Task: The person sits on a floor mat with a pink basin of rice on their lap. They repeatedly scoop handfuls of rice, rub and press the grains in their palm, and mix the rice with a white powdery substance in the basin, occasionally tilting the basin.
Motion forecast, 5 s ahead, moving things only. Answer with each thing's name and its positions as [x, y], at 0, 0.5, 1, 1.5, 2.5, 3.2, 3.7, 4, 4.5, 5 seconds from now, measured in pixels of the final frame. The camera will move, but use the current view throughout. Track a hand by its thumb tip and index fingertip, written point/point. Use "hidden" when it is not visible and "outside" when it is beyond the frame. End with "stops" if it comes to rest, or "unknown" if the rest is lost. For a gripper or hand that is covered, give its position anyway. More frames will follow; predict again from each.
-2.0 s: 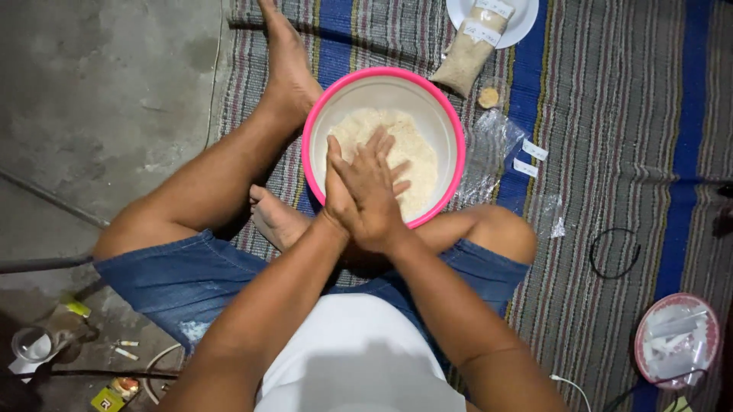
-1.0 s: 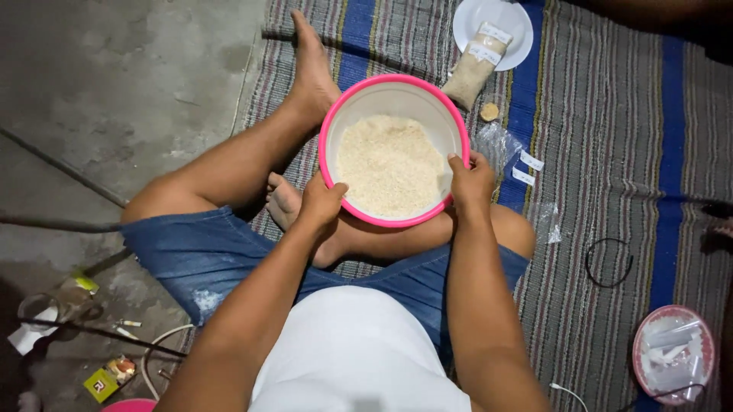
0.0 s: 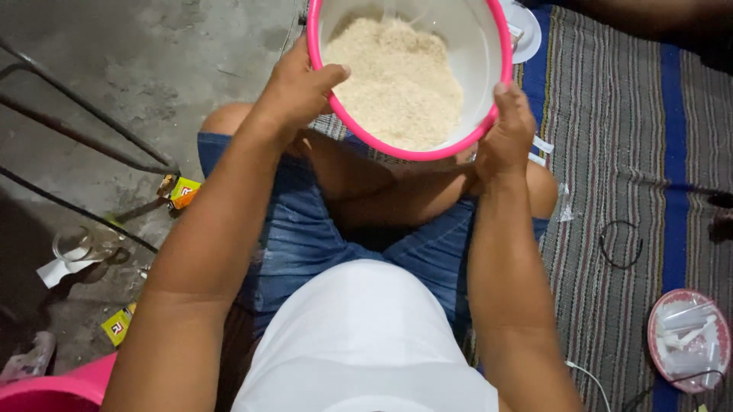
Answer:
pink-rimmed basin of rice: [409, 63] [381, 114] [381, 117] [374, 127] [366, 121] [363, 117] stops
left hand: [338, 73]/[333, 37] [326, 133]/[320, 121] [330, 141]/[315, 130] [331, 102]/[322, 73] [328, 96]/[329, 75] [331, 95]/[330, 75] [331, 95]/[330, 75] [332, 95]/[331, 74] [332, 92]/[331, 72] [355, 102]/[352, 70]
right hand: [502, 91]/[501, 74] [432, 143]/[439, 150] [423, 165]/[438, 150] [407, 126]/[402, 93] [379, 133]/[371, 127] [377, 145]/[375, 132] [388, 144]/[397, 159] [341, 156]/[340, 142] [387, 173]/[386, 174] [396, 152]/[388, 146]

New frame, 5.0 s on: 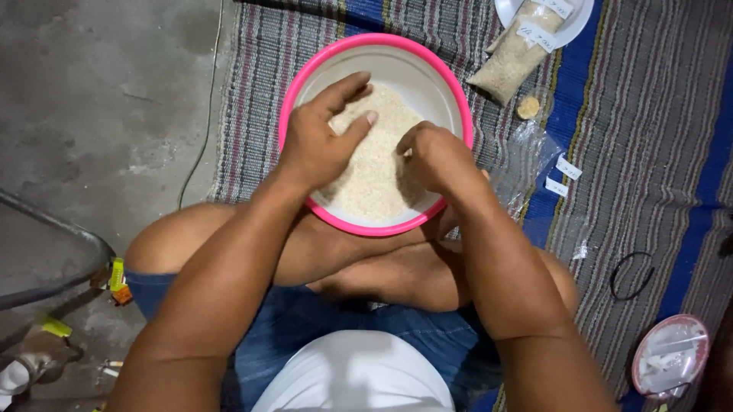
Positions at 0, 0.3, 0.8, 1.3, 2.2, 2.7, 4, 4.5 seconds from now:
left hand: [368, 122]/[363, 75] [352, 88]/[350, 61] [358, 98]/[355, 74] [357, 99]/[354, 74] [362, 105]/[360, 79] [359, 104]/[357, 78] [365, 108]/[365, 89] [321, 100]/[389, 107]
right hand: [414, 166]/[402, 156] [396, 136]/[388, 132] [360, 178]/[369, 180] [427, 149]/[422, 145] [356, 160]/[346, 143] [385, 184]/[380, 181] [398, 175]/[395, 182] [373, 166]/[360, 153]

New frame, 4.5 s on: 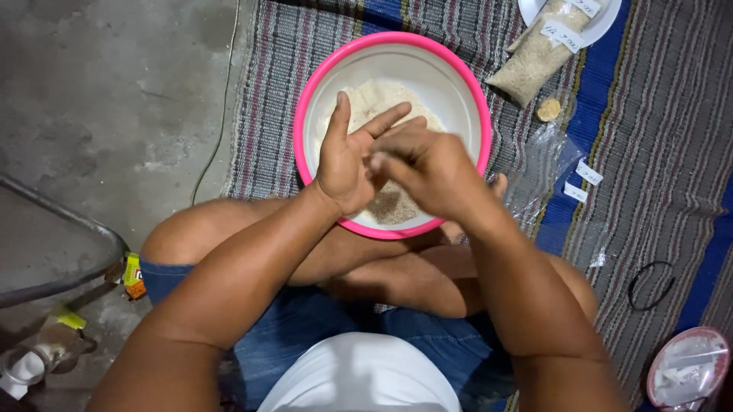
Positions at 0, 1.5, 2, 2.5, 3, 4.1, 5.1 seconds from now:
left hand: [333, 96]/[402, 104] [294, 94]/[396, 96] [298, 91]/[401, 98] [298, 91]/[397, 95] [302, 94]/[391, 91] [303, 92]/[396, 90] [306, 92]/[399, 92]
right hand: [384, 165]/[371, 151] [349, 218]/[371, 138] [373, 206]/[396, 136] [365, 213]/[365, 175] [371, 222]/[359, 179] [376, 214]/[365, 186] [377, 206]/[367, 169]

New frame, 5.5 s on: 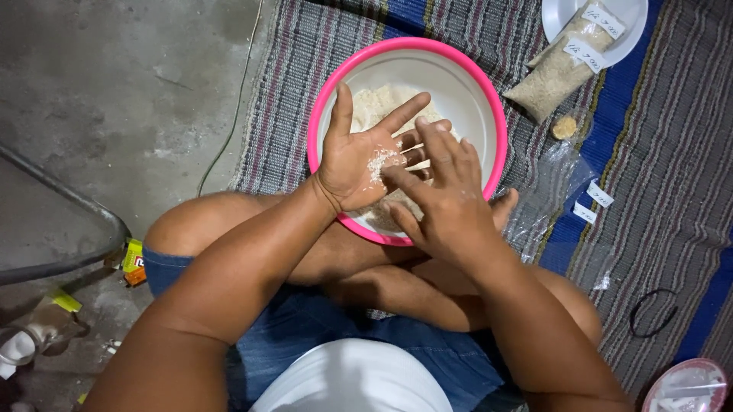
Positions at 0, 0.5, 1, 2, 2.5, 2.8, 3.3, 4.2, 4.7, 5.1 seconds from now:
left hand: [335, 88]/[429, 95] [328, 87]/[424, 92] [336, 87]/[427, 96] [339, 87]/[432, 97] [339, 89]/[431, 97] [339, 89]/[432, 95] [427, 151]/[436, 121] [333, 77]/[404, 80] [349, 91]/[421, 103] [337, 92]/[425, 108]
right hand: [395, 207]/[387, 172] [394, 218]/[383, 185] [391, 212]/[382, 178] [401, 205]/[396, 174] [422, 180]/[422, 167] [436, 170]/[433, 156] [464, 160]/[457, 145] [399, 207]/[395, 199] [399, 178]/[395, 162] [433, 186]/[423, 156]

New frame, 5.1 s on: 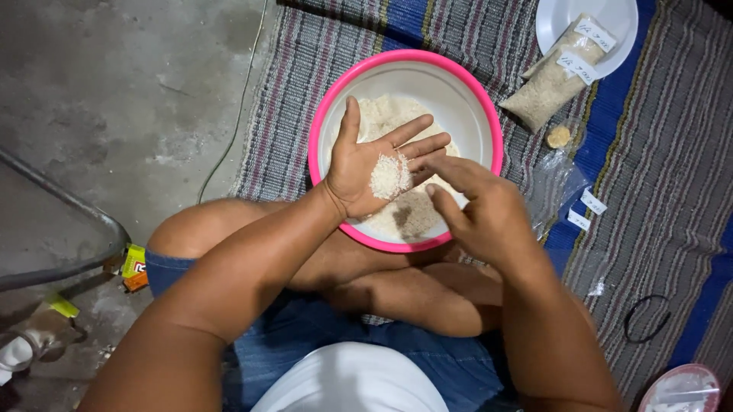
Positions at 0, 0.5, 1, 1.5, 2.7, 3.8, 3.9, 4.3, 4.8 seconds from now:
right hand: [436, 193]/[426, 163] [387, 227]/[388, 194] [402, 211]/[401, 169] [400, 219]/[398, 195] [401, 203]/[398, 174] [399, 224]/[394, 191] [406, 222]/[403, 191] [407, 211]/[401, 177] [391, 226]/[385, 191]

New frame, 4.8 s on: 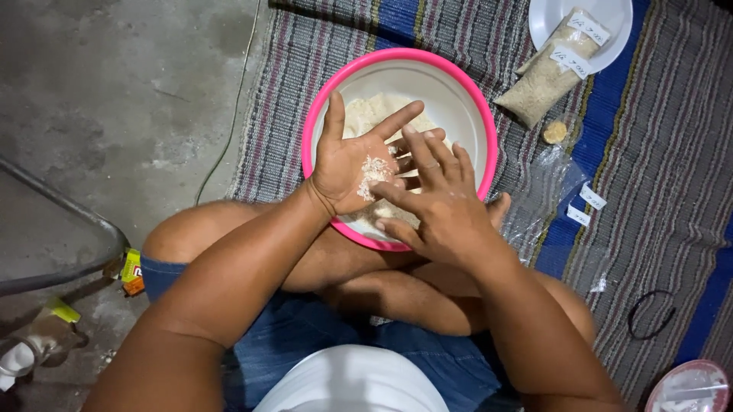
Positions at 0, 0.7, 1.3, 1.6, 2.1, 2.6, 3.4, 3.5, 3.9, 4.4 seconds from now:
right hand: [385, 225]/[377, 190] [377, 216]/[376, 172] [385, 217]/[380, 186] [392, 215]/[394, 188] [396, 213]/[388, 186] [393, 198]/[394, 171] [384, 213]/[377, 175] [384, 210]/[378, 171] [393, 201]/[386, 158] [391, 199]/[398, 184]

